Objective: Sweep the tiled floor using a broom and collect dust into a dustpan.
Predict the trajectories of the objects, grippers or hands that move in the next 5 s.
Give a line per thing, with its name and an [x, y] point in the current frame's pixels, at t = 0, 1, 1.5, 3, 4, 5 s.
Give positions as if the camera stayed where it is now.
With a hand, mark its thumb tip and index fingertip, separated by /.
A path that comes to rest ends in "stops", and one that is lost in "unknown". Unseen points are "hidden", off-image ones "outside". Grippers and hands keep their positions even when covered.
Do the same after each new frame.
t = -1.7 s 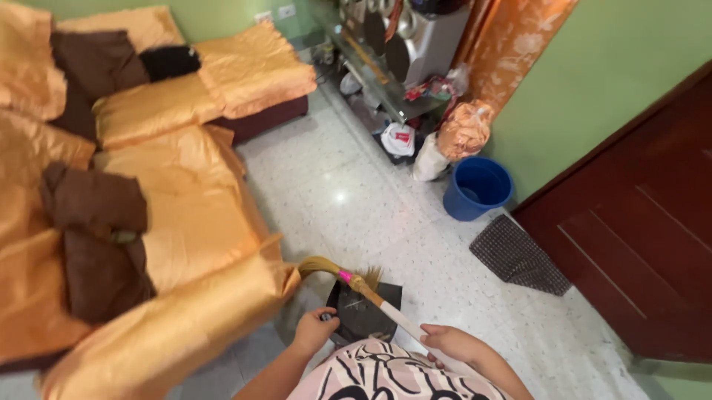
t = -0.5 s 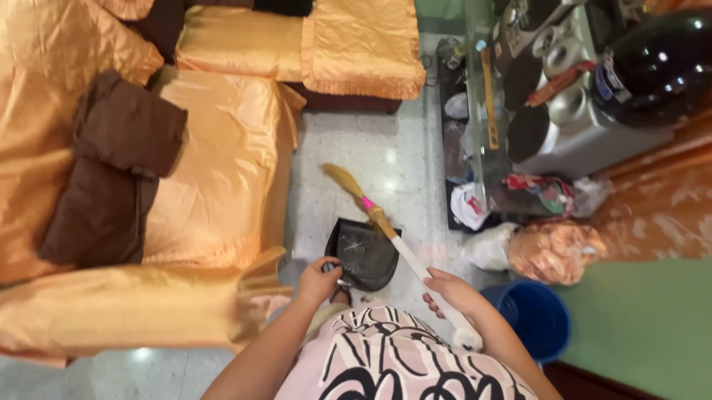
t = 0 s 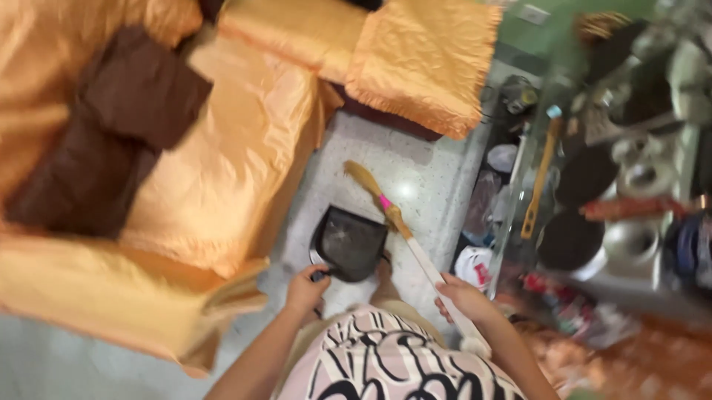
straw broom with white handle: [399, 224] [366, 179] [364, 153] [449, 157] [461, 159] [432, 196]
black long-handled dustpan: [348, 246] [329, 185] [326, 193] [394, 178] [430, 158] [413, 157]
left hand: [327, 280]/[326, 272] [342, 235]/[332, 231] [332, 244]/[324, 241] [390, 219]/[384, 210] [419, 200]/[416, 191] [386, 189]/[389, 181]
right hand: [437, 286]/[431, 286] [409, 224]/[406, 217] [387, 195]/[390, 186] [477, 238]/[481, 217] [467, 225]/[477, 209] [424, 242]/[429, 240]

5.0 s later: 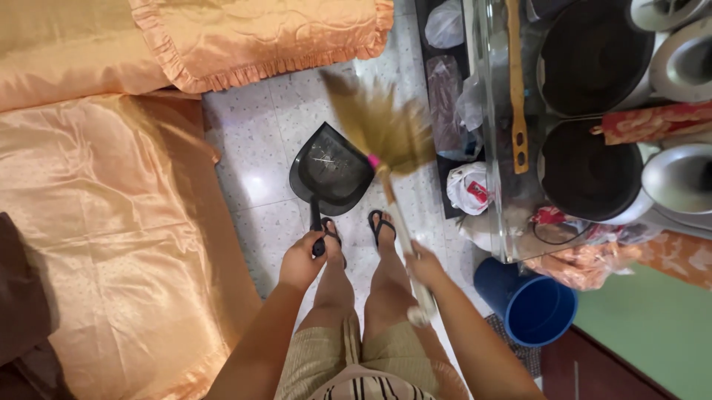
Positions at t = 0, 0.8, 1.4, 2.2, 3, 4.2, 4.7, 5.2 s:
straw broom with white handle: [385, 179] [350, 185] [302, 182] [388, 278] [408, 312] [389, 301] outside [328, 364]
black long-handled dustpan: [330, 174] [304, 212] [295, 291] [336, 378] [357, 393] outside outside outside
left hand: [324, 250]/[321, 233] [316, 274]/[307, 262] [332, 358]/[319, 349] outside outside outside outside outside
right hand: [405, 254]/[410, 239] [385, 237]/[385, 225] [355, 223]/[352, 211] [452, 337]/[449, 311] [490, 395]/[487, 363] [432, 339]/[426, 321] outside [382, 395]/[378, 367]

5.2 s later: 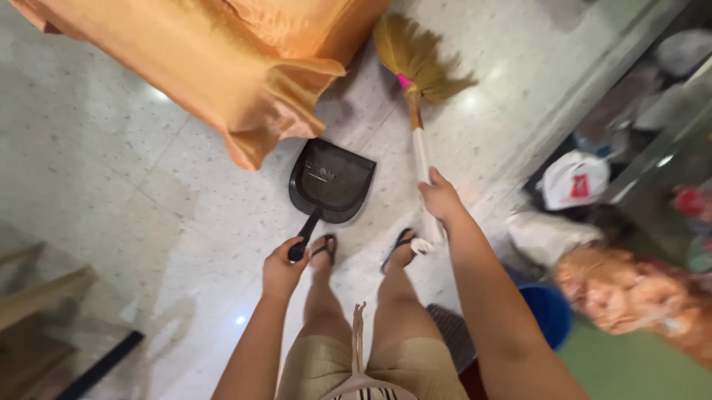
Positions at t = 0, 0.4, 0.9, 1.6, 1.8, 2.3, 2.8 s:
straw broom with white handle: [414, 107] [341, 200] [471, 208] [429, 246] [496, 241] [455, 272] [467, 301]
black long-handled dustpan: [329, 184] [297, 188] [332, 195] [371, 212] [396, 233] [419, 261] [400, 282]
left hand: [307, 251]/[299, 238] [277, 252]/[271, 239] [285, 260]/[285, 242] [322, 274]/[326, 258] [341, 294]/[347, 276] [365, 323]/[370, 308] [347, 329]/[355, 313]
right hand: [420, 183]/[432, 168] [362, 283]/[373, 263] [442, 294]/[455, 278] [413, 395]/[430, 368] [459, 344]/[475, 328] [444, 356]/[452, 338] [430, 345]/[433, 332]

